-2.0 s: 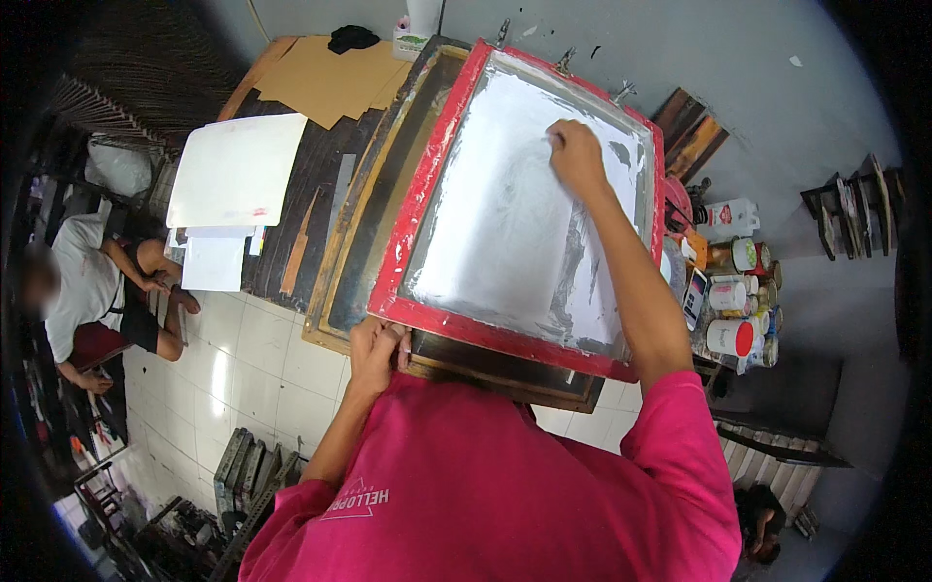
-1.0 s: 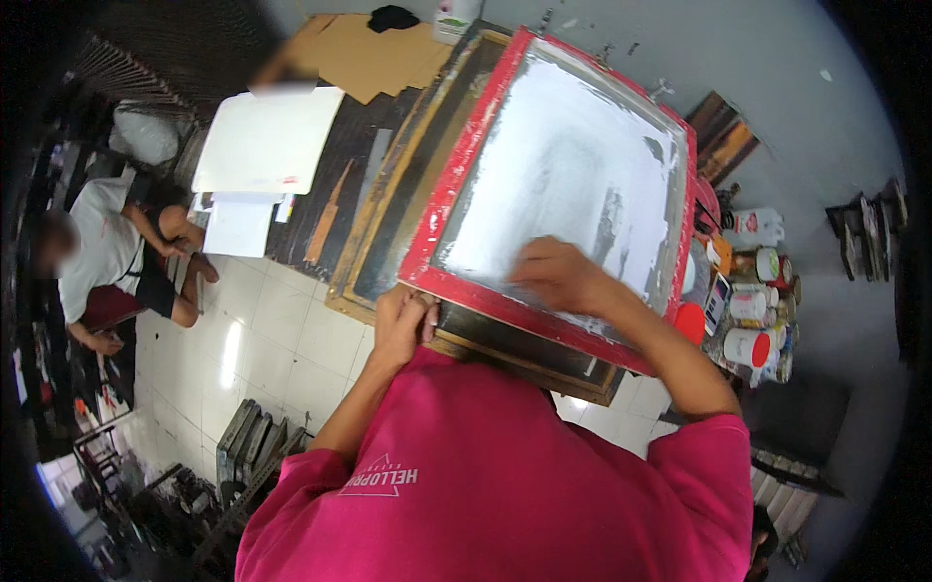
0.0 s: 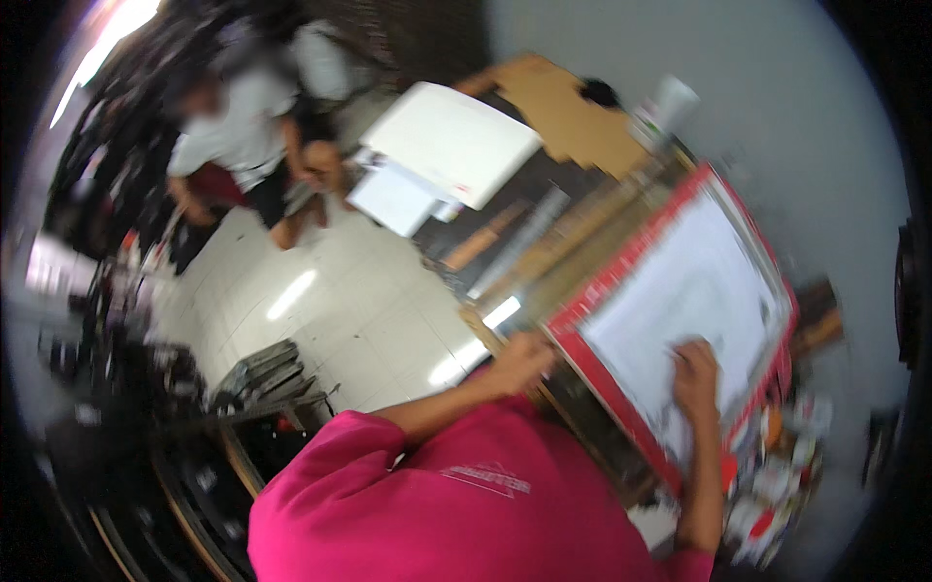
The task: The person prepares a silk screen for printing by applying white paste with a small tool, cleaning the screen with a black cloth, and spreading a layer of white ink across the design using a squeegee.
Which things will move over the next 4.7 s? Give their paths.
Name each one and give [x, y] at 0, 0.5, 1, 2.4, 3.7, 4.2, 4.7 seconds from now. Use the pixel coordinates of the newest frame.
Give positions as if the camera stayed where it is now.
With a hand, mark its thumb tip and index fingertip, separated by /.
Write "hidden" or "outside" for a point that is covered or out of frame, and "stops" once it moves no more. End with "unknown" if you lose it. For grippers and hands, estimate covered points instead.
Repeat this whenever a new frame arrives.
red-framed silk screen: [681, 317] [679, 302] [664, 287] [685, 312] [684, 321] stops
right hand: [683, 368]/[679, 359] [671, 373]/[667, 371] [725, 281]/[722, 277] [647, 335]/[638, 328] [680, 366]/[673, 355] [690, 364]/[689, 350] [670, 401]/[663, 390]

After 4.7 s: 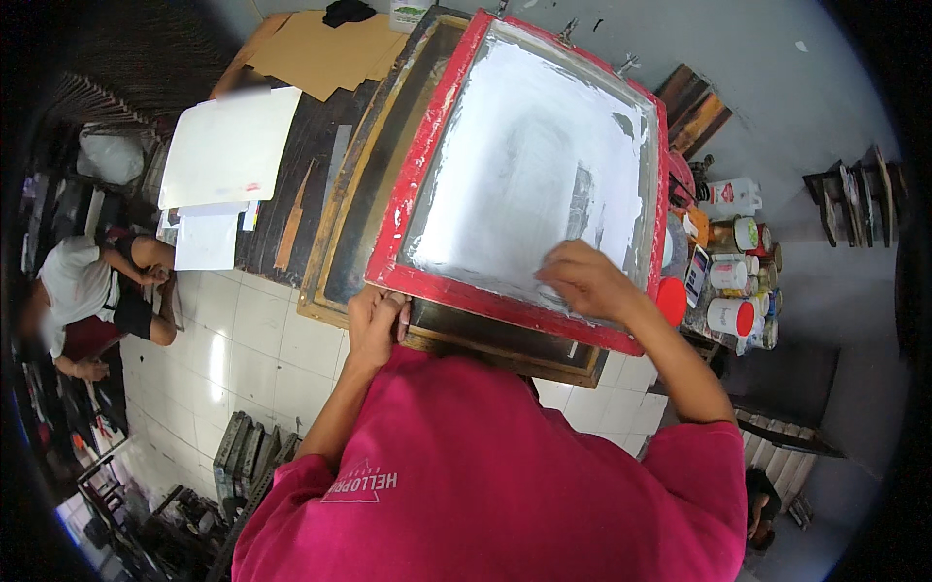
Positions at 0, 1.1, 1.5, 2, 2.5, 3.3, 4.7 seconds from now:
red-framed silk screen: [530, 180] [532, 186] [573, 178] [763, 42] outside outside outside
small white crumpled wipe: hidden hidden [750, 220] hidden [752, 31] outside outside
left hand: [397, 289]/[406, 304] [421, 288]/[428, 293] [452, 243]/[452, 220] unknown
right hand: [564, 267]/[548, 262] [642, 250]/[640, 234] [777, 237]/[777, 213] unknown

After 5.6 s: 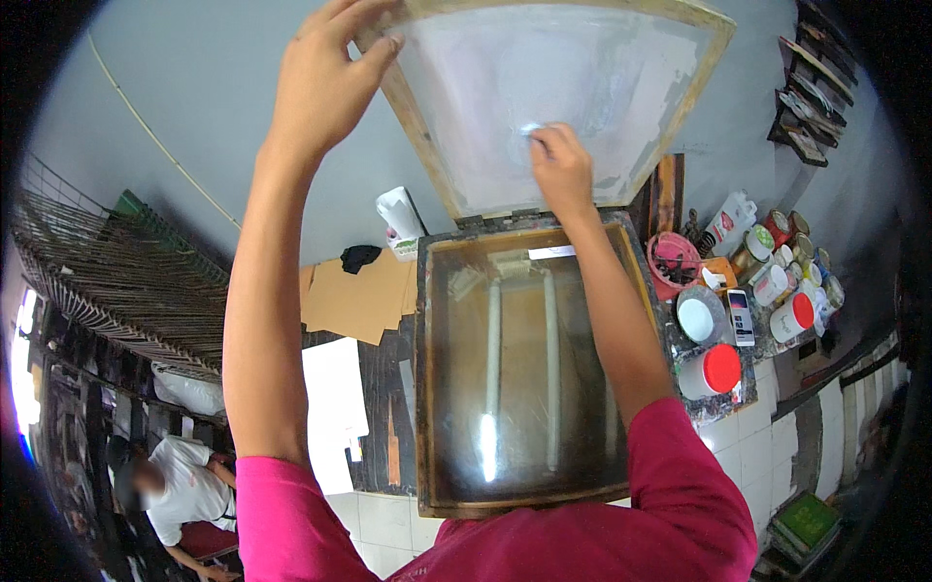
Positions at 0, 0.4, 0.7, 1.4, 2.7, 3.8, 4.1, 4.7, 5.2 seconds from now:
red-framed silk screen: [542, 105] [541, 107] [542, 106] [540, 107] [538, 107] [553, 111] [531, 128] [541, 111] [527, 116]
small white crumpled wipe: [530, 132] [555, 125] [548, 127] [555, 152] [566, 152] [502, 106] [575, 276] [730, 405] [708, 392]
left hand: [404, 36]/outside [404, 42]/[395, 3] [403, 42]/[396, 5] [401, 44]/[394, 3] [407, 46]/outside [397, 41]/[399, 3] [374, 39]/[374, 3] [334, 65]/[332, 31] [309, 84]/[296, 55]
right hand: [545, 135]/[545, 127] [553, 131]/[553, 122] [553, 128]/[551, 118] [556, 156]/[555, 150] [558, 157]/[562, 152] [512, 121]/[505, 113] [586, 277]/[587, 266] [732, 408]/[733, 403] [709, 399]/[712, 388]

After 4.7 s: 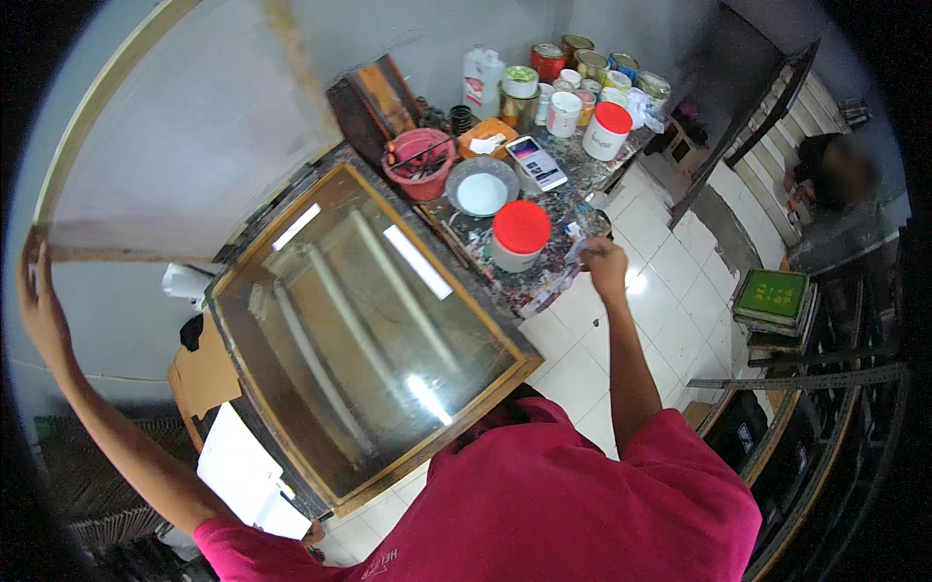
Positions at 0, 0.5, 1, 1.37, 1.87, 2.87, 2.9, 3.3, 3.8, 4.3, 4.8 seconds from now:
red-framed silk screen: [189, 138] [194, 144] [207, 241] [297, 361] [281, 232] [353, 140] [356, 139] [286, 105] [178, 232] [173, 173] [153, 154]
small white crumpled wipe: [580, 249] [554, 247] [628, 157] [564, 113] [365, 45] outside outside outside outside hidden hidden
black cloth: [191, 332] [191, 332] [191, 332] [191, 332] [191, 332] [199, 341] [208, 338] [403, 328] [403, 328] [391, 337] outside
left hand: [46, 255]/[35, 232] [42, 281]/[30, 266] [124, 394]/[110, 397] [299, 454]/[297, 445] [217, 393]/[209, 371] [182, 352]/[181, 343] [186, 354]/[185, 346] [186, 356]/[174, 333] [77, 281]/[49, 251] [55, 216]/[42, 198] [52, 198]/[39, 178]
right hand: [585, 251]/[583, 245] [559, 254]/[557, 240] [632, 155]/[629, 138] [568, 115]/[556, 85] [362, 36]/[372, 1] outside outside outside outside [390, 349]/[381, 337] [217, 19]/outside

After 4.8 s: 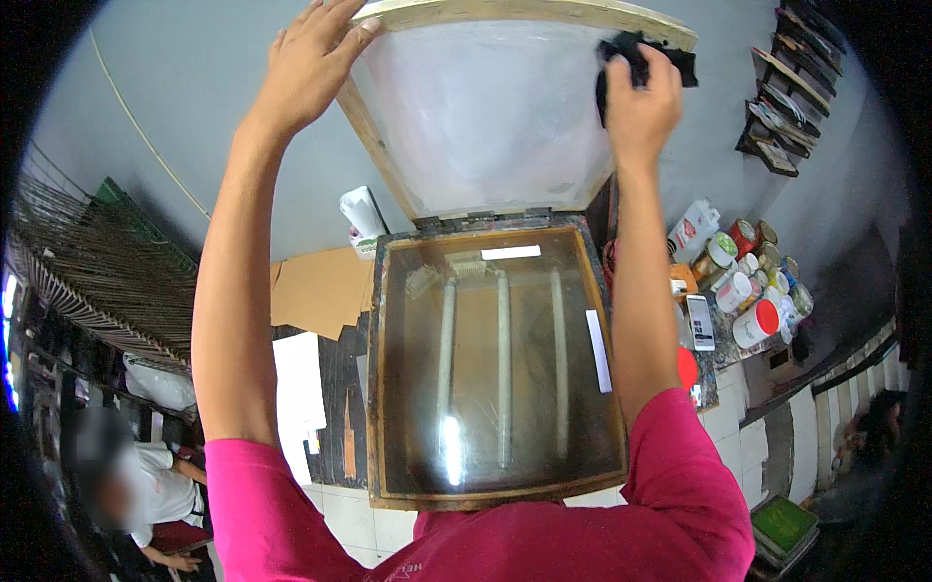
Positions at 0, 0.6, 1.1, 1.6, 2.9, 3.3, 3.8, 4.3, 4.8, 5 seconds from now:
red-framed silk screen: [502, 109] [490, 106] [498, 108] [503, 107] [502, 112] [508, 109] [503, 110] [499, 131] [497, 119] [495, 119]
black cloth: [635, 65] [569, 89] [540, 37] [483, 145] [581, 178] [579, 164] [520, 211] [547, 255] [544, 172] [561, 157]
left hand: [370, 31]/outside [370, 26]/[361, 3] [374, 22]/[370, 5] [381, 19]/[364, 10] [386, 28]/[377, 13] [386, 24]/[373, 9] [384, 26]/[373, 10] [380, 26]/[355, 14] [375, 31]/[349, 17] [382, 29]/[358, 13]
right hand: [620, 61]/[637, 49] [555, 91]/[567, 71] [503, 54]/[517, 32] [472, 159]/[472, 140] [568, 181]/[575, 167] [560, 176]/[560, 160] [512, 226]/[511, 207] [568, 250]/[562, 228] [549, 173]/[561, 158] [565, 157]/[586, 153]

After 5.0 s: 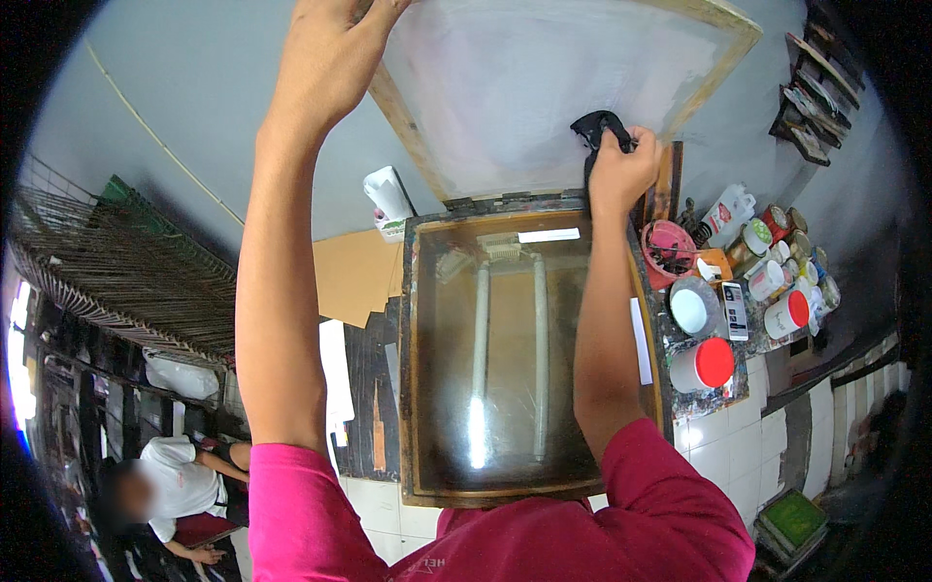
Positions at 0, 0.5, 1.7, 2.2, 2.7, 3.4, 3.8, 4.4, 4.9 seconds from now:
red-framed silk screen: [546, 90] [540, 91] [537, 86] [551, 86] [554, 90] [527, 96] [517, 96] [517, 91] [524, 84]
black cloth: [600, 134] [483, 166] [596, 91] [508, 124] [501, 112] [487, 224] [510, 245] [549, 134] [569, 113]
right hand: [609, 134]/[631, 131] [475, 178]/[479, 163] [571, 91]/[588, 80] [512, 129]/[522, 110] [491, 118]/[503, 101] [484, 224]/[498, 204] [508, 235]/[519, 226] [550, 123]/[564, 122] [570, 106]/[581, 97]

